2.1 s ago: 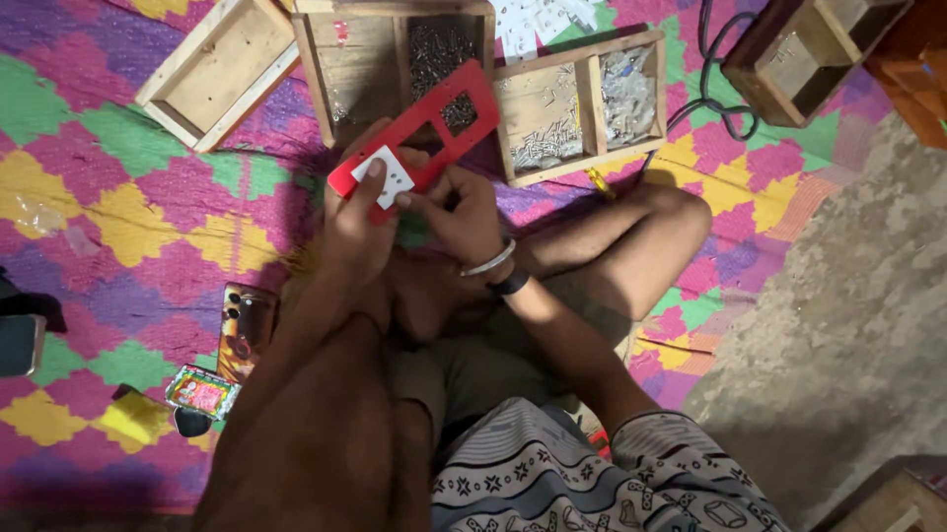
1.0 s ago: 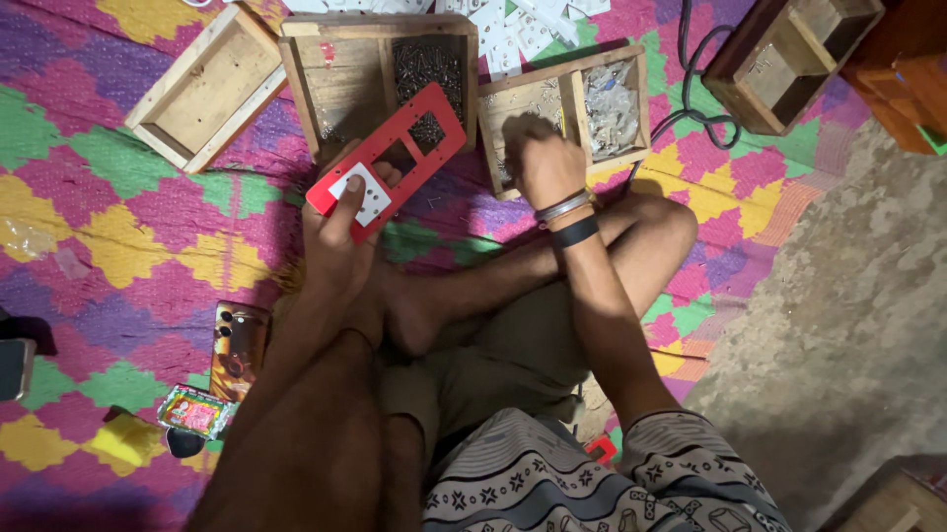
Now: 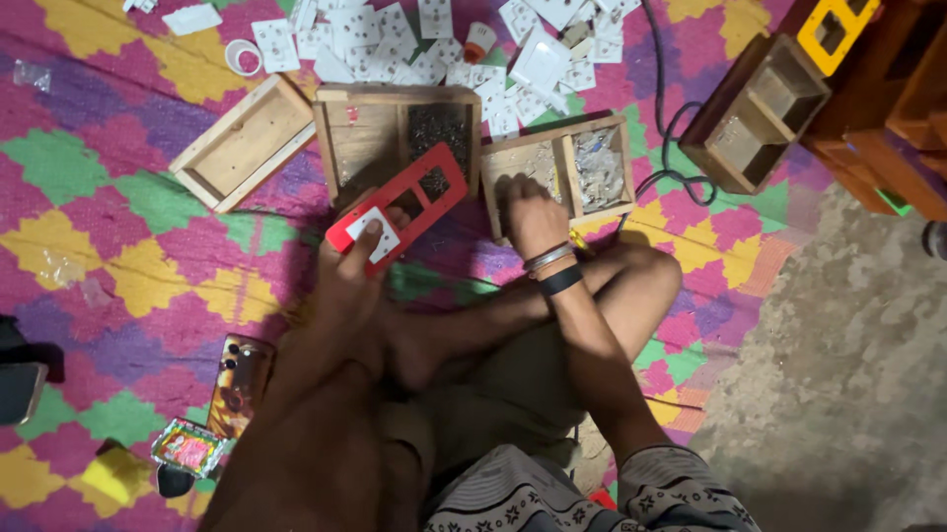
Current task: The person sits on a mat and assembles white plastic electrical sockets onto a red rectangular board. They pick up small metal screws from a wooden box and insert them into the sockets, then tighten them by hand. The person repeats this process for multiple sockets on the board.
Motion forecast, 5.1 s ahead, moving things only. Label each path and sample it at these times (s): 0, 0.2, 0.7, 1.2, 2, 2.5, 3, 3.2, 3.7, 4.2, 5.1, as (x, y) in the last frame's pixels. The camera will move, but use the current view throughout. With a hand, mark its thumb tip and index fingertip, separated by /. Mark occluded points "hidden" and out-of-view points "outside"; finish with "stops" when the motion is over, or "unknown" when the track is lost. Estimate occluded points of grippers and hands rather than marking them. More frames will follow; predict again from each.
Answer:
red rectangular board with cutouts: (398, 208) (408, 209) (445, 209) (443, 217) (462, 206) (333, 156) (283, 161) (287, 172) (341, 179) (351, 173) (409, 168)
white plastic socket: (373, 235) (382, 236) (412, 243) (416, 251) (426, 224) (323, 213) (286, 218) (290, 231) (329, 229) (335, 228) (383, 216)
left hand: (369, 224)/(372, 196) (358, 217)/(380, 194) (415, 264)/(407, 232) (414, 232)/(431, 212) (407, 259)/(437, 238) (306, 229)/(312, 207) (273, 243)/(273, 225) (275, 253)/(279, 235) (312, 247)/(311, 230) (316, 247)/(315, 229) (364, 228)/(365, 208)
right hand: (519, 203)/(513, 186) (530, 197)/(524, 190) (428, 240)/(424, 229) (425, 239)/(448, 243) (503, 201)/(491, 210) (451, 185)/(460, 177) (384, 217)/(368, 189) (372, 221)/(372, 199) (500, 249)/(515, 240) (515, 174)/(515, 153) (486, 201)/(485, 202)

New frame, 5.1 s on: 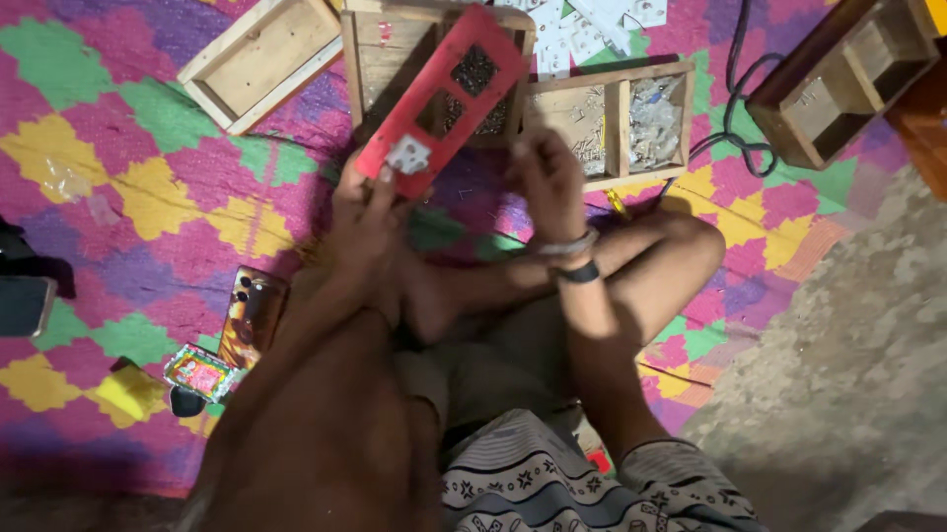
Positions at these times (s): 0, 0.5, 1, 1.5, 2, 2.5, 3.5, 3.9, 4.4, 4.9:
red rectangular board with cutouts: (441, 103) (469, 93) (447, 82) (443, 88) (456, 102) (450, 102) (455, 107) (455, 108) (474, 107) (484, 108)
white plastic socket: (408, 155) (434, 147) (419, 138) (414, 140) (425, 152) (419, 157) (421, 159) (422, 158) (438, 157) (448, 156)
left hand: (387, 167)/(389, 144) (419, 165)/(415, 133) (401, 154)/(406, 134) (396, 155)/(402, 136) (402, 165)/(408, 148) (398, 169)/(405, 153) (403, 171)/(408, 149) (404, 171)/(410, 150) (424, 171)/(426, 150) (430, 170)/(434, 151)
right hand: (521, 149)/(520, 150) (461, 166)/(458, 165) (439, 184)/(441, 166) (436, 191)/(447, 151) (436, 173)/(448, 170) (427, 189)/(439, 174) (439, 178)/(454, 172) (441, 183)/(460, 163) (457, 184)/(479, 162) (463, 181)/(485, 162)

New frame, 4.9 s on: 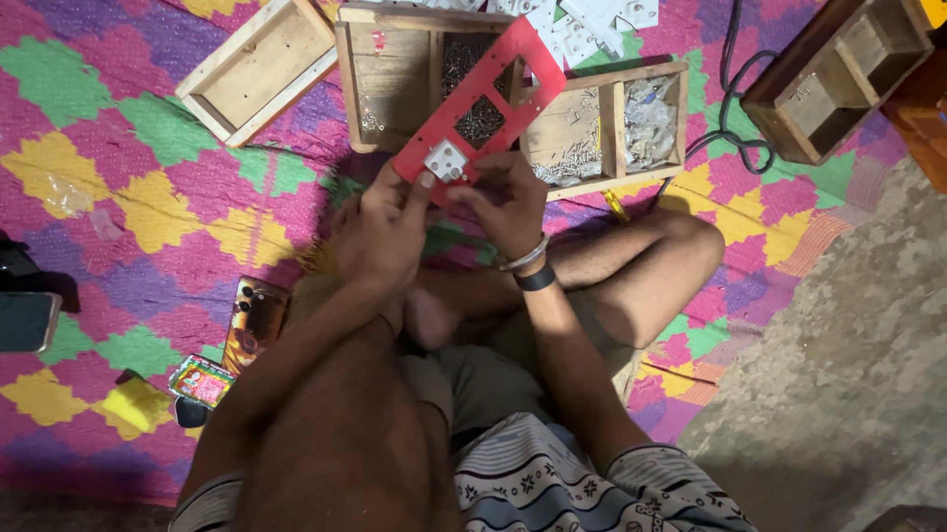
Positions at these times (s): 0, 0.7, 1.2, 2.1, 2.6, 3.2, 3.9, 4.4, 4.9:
red rectangular board with cutouts: (479, 112) (482, 107) (468, 95) (451, 112) (454, 125) (430, 119) (445, 106) (443, 111) (447, 117)
white plastic socket: (445, 161) (448, 156) (436, 151) (419, 161) (424, 166) (402, 166) (413, 158) (410, 162) (411, 167)
left hand: (428, 176)/(431, 157) (431, 170)/(436, 151) (421, 168)/(425, 147) (402, 169)/(406, 147) (419, 181)/(414, 155) (399, 178)/(391, 156) (409, 178)/(400, 155) (413, 179)/(401, 160) (407, 185)/(397, 164)
right hand: (461, 186)/(482, 166) (473, 175)/(483, 163) (445, 192)/(464, 147) (428, 195)/(442, 175) (442, 188)/(446, 171) (414, 190)/(418, 182) (432, 195)/(440, 177) (440, 190)/(459, 171) (429, 187)/(438, 181)

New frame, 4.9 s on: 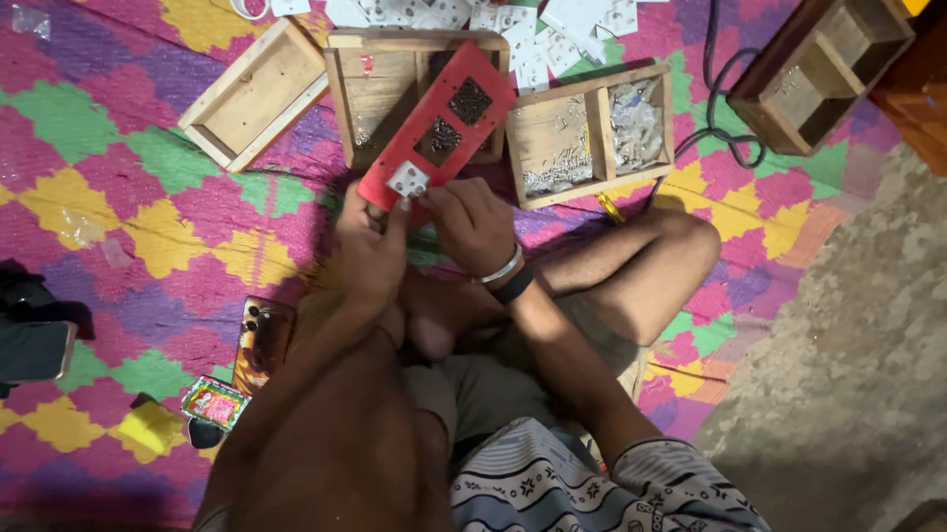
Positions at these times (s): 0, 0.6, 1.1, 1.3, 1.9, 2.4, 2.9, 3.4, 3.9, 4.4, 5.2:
red rectangular board with cutouts: (440, 132) (436, 135) (435, 133) (433, 130) (434, 136) (432, 139) (431, 138) (401, 129) (413, 132) (449, 134) (448, 132)
white plastic socket: (407, 182) (406, 183) (405, 182) (401, 182) (403, 185) (402, 188) (401, 187) (376, 181) (387, 184) (416, 182) (418, 182)
left hand: (404, 200)/(394, 180) (405, 200)/(395, 179) (405, 200)/(395, 178) (402, 197)/(392, 175) (399, 202)/(388, 179) (401, 203)/(391, 180) (401, 202)/(393, 180) (378, 199)/(367, 179) (386, 200)/(371, 178) (411, 202)/(401, 181) (414, 199)/(403, 179)
right hand: (425, 200)/(433, 194) (421, 200)/(434, 190) (418, 202)/(438, 193) (423, 204)/(428, 190) (416, 203)/(430, 190) (416, 211)/(432, 190) (426, 207)/(431, 184) (559, 161)/(559, 154) (555, 130)/(552, 122) (474, 196)/(474, 193) (442, 196)/(443, 194)

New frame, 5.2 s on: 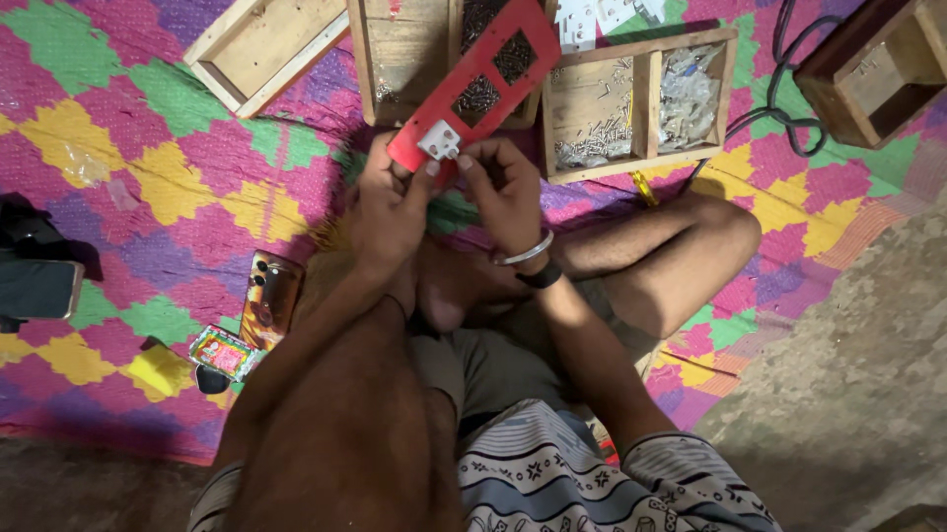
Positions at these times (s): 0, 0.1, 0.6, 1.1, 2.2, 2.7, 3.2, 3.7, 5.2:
red rectangular board with cutouts: (476, 89) (473, 88) (459, 79) (459, 82) (469, 90) (474, 88) (469, 85) (458, 131) (469, 174)
white plastic socket: (440, 142) (435, 139) (424, 133) (426, 136) (432, 141) (435, 140) (431, 140) (411, 166) (448, 196)
left hand: (434, 161)/(424, 138) (431, 160)/(420, 135) (419, 156)/(407, 130) (422, 154)/(413, 132) (427, 161)/(415, 138) (430, 162)/(420, 135) (425, 158)/(415, 134) (394, 178)/(399, 169) (426, 212)/(439, 194)
right hand: (464, 160)/(465, 157) (463, 157)/(465, 153) (436, 187)/(453, 164) (441, 173)/(459, 144) (444, 165)/(458, 155) (447, 168)/(465, 155) (448, 171)/(464, 150) (480, 86)/(486, 72) (469, 206)/(465, 199)

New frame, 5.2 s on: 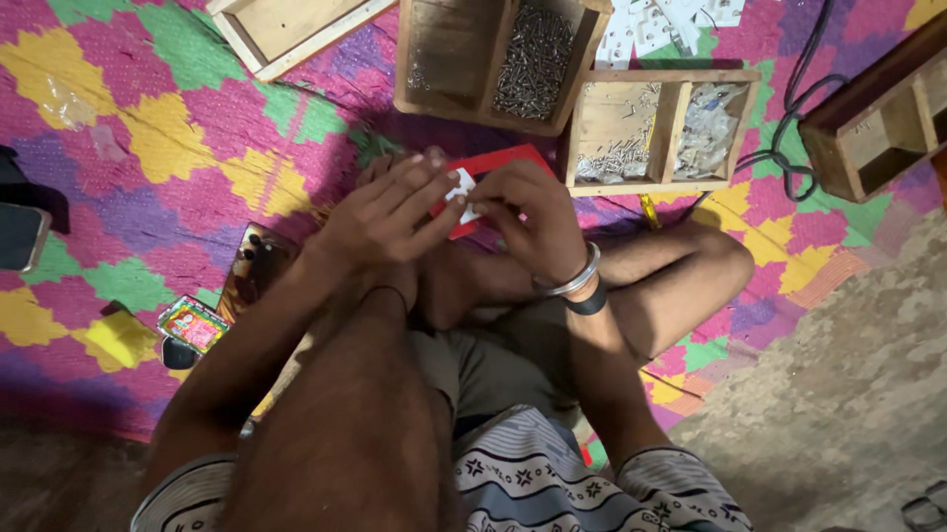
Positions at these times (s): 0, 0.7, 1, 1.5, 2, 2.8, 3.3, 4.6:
red rectangular board with cutouts: (488, 174) (505, 182) (498, 183) (490, 198) (421, 120) (485, 157) stops
white plastic socket: (463, 194) (466, 199) (465, 198) (450, 203) (377, 157) (447, 186) (445, 187) (452, 184)
left hand: (439, 206)/(455, 190) (439, 214)/(456, 195) (439, 212)/(458, 193) (430, 207)/(447, 178) (359, 167)/(362, 134) (427, 196)/(436, 162) (431, 194)/(444, 163) (435, 193)/(448, 162)
right hand: (482, 206)/(480, 199) (497, 225)/(483, 200) (485, 216)/(476, 201) (527, 174)/(545, 165) (492, 214)/(482, 201) (465, 189)/(472, 179) (462, 183)/(466, 174) (474, 162)/(486, 168)

